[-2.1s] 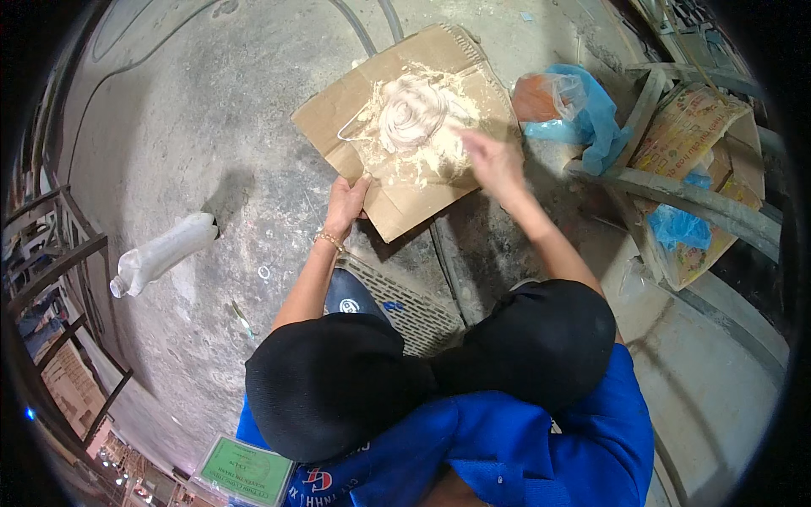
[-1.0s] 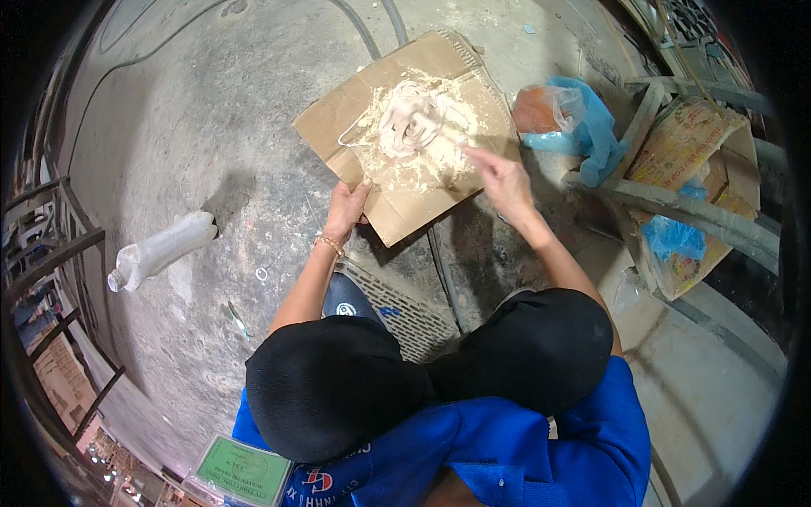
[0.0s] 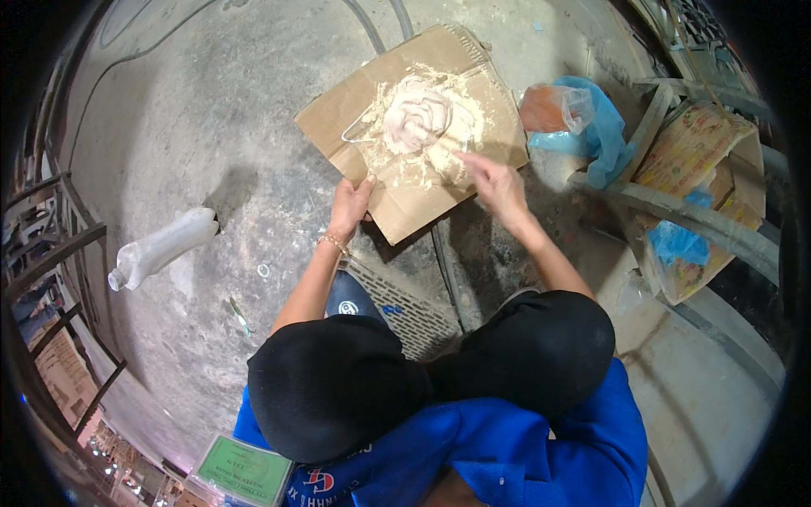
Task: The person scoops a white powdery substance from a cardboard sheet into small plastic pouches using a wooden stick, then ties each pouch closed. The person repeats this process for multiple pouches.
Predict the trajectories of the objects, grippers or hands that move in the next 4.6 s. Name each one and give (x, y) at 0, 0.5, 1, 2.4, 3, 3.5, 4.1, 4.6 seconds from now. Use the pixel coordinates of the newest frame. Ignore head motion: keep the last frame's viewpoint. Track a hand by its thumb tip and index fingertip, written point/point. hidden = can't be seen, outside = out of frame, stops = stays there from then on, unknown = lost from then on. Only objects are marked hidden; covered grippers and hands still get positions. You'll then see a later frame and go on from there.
wooden stick: (469, 161) (461, 187) (477, 184) (493, 149) (487, 162) (492, 149) (470, 150) (512, 134)
right hand: (474, 171)/(460, 159) (465, 192)/(453, 178) (481, 194)/(473, 180) (497, 153)/(486, 139) (490, 167)/(482, 153) (494, 155)/(486, 144) (468, 154)/(459, 143) (518, 150)/(508, 135)

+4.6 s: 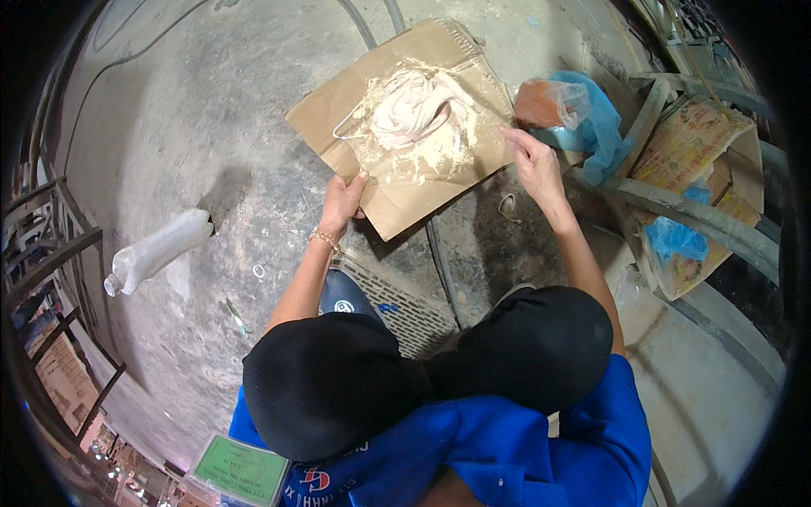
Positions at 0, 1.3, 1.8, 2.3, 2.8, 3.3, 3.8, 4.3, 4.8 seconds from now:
wooden stick: (504, 129) (470, 165) (470, 164) (478, 157) (476, 158) (479, 160) (473, 168) (464, 161) (476, 164)
right hand: (510, 146)/(500, 131) (471, 172)/(463, 159) (470, 169)/(464, 158) (491, 165)/(483, 152) (490, 169)/(483, 158) (495, 176)/(482, 160) (481, 187)/(469, 172) (471, 177)/(455, 163) (480, 180)/(467, 170)

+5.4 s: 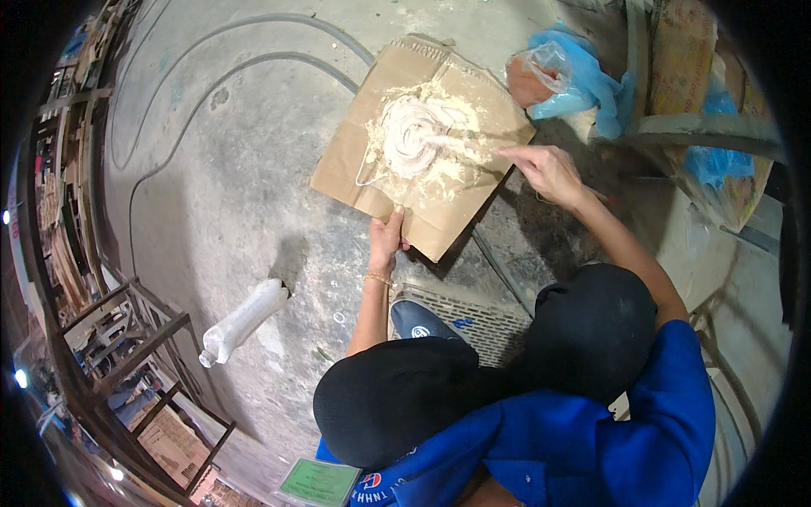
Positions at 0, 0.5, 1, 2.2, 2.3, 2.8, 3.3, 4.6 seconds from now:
wooden stick: (495, 151) (471, 177) (478, 212) stops
clear bag of orange powder: (535, 75) (535, 75) (535, 75) (525, 78) (521, 86) (585, 163) (592, 150) (567, 153)
rubber band: (547, 194) (547, 194) (539, 189) (556, 166) (563, 164) hidden hidden hidden
left hand: (401, 206)/(404, 207) (379, 200)/(379, 198) (342, 187)/(327, 174) (520, 74)/(512, 61) (519, 74)/(512, 65) (582, 147)/(582, 151) (594, 150)/(589, 151) (565, 144)/(561, 143)
right hand: (516, 162)/(499, 151) (486, 193)/(470, 179) (547, 182)/(552, 175) (568, 157)/(566, 153) (574, 154)/(573, 149) (588, 136)/(586, 125) (602, 144)/(596, 135) (582, 168)/(580, 165)

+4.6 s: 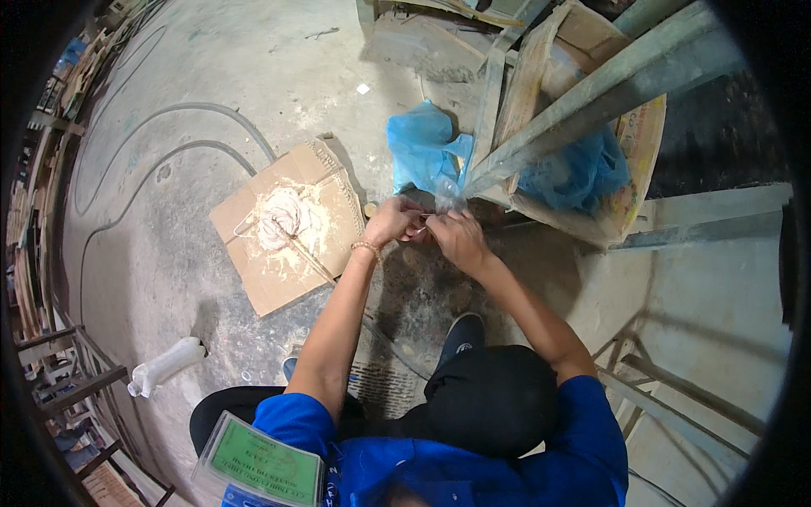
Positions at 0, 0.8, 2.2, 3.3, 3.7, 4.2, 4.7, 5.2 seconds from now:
clear bag of orange powder: (421, 218) (419, 214) (421, 221) (440, 225) (426, 221) (423, 223) (419, 224) (429, 227)
rubber band: hidden (428, 213) (436, 213) (439, 217) (428, 195) (421, 217) (423, 221) (436, 223)
left hand: (421, 211)/(421, 211) (425, 209)/(429, 214) (429, 212)/(432, 214) (421, 212)/(426, 213) (431, 221)/(433, 222) (424, 224)/(428, 227) (424, 229)/(425, 233) (433, 223)/(434, 222)
right hand: (436, 229)/(435, 226) (438, 214)/(433, 203) (440, 217)/(435, 208) (446, 217)/(446, 218) (431, 188)/(429, 188) (434, 225)/(433, 221) (431, 226)/(433, 223) (439, 218)/(440, 214)

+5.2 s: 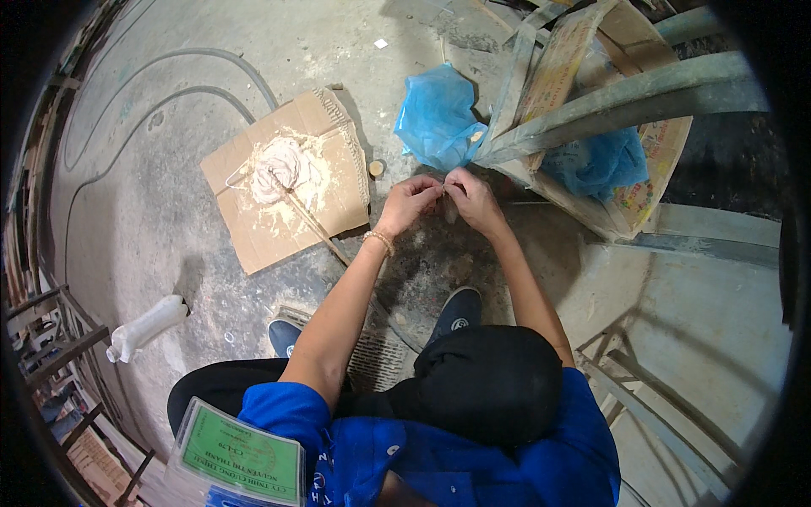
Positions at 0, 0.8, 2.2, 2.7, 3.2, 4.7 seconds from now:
clear bag of orange powder: (435, 193) (431, 191) (627, 189) (620, 98) (612, 104) hidden
left hand: (440, 189)/(441, 188) (430, 187)/(433, 191) (350, 127)/(341, 131) (311, 115)/(320, 126) (363, 120)/(372, 124) (389, 266)/(390, 267)
right hand: (448, 184)/(449, 180) (453, 182)/(457, 179) (665, 195)/(667, 185) (664, 98)/(657, 95) (566, 149)/(576, 134) (446, 228)/(449, 225)

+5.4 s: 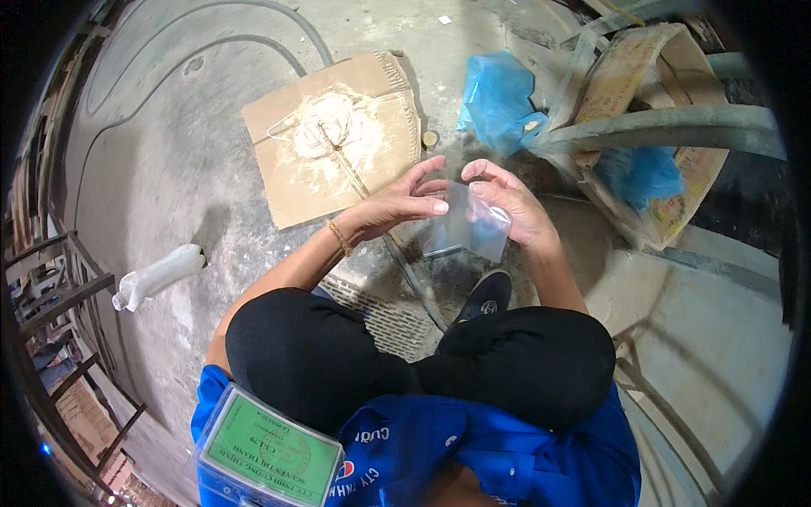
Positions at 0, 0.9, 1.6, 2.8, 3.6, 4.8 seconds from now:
small clear plastic pouch: (476, 218) (346, 177) (294, 180) (296, 184) (302, 153) (320, 168)
left hand: (444, 206)/(445, 167) (326, 186)/(340, 186) (268, 180)/(286, 162) (288, 171)/(302, 168) (313, 164)/(266, 121) (304, 168)/(315, 171)
right hand: (474, 187)/(464, 178) (356, 131)/(359, 161) (316, 199)/(317, 187) (308, 171)/(308, 168) (317, 143)/(315, 129) (327, 153)/(336, 166)

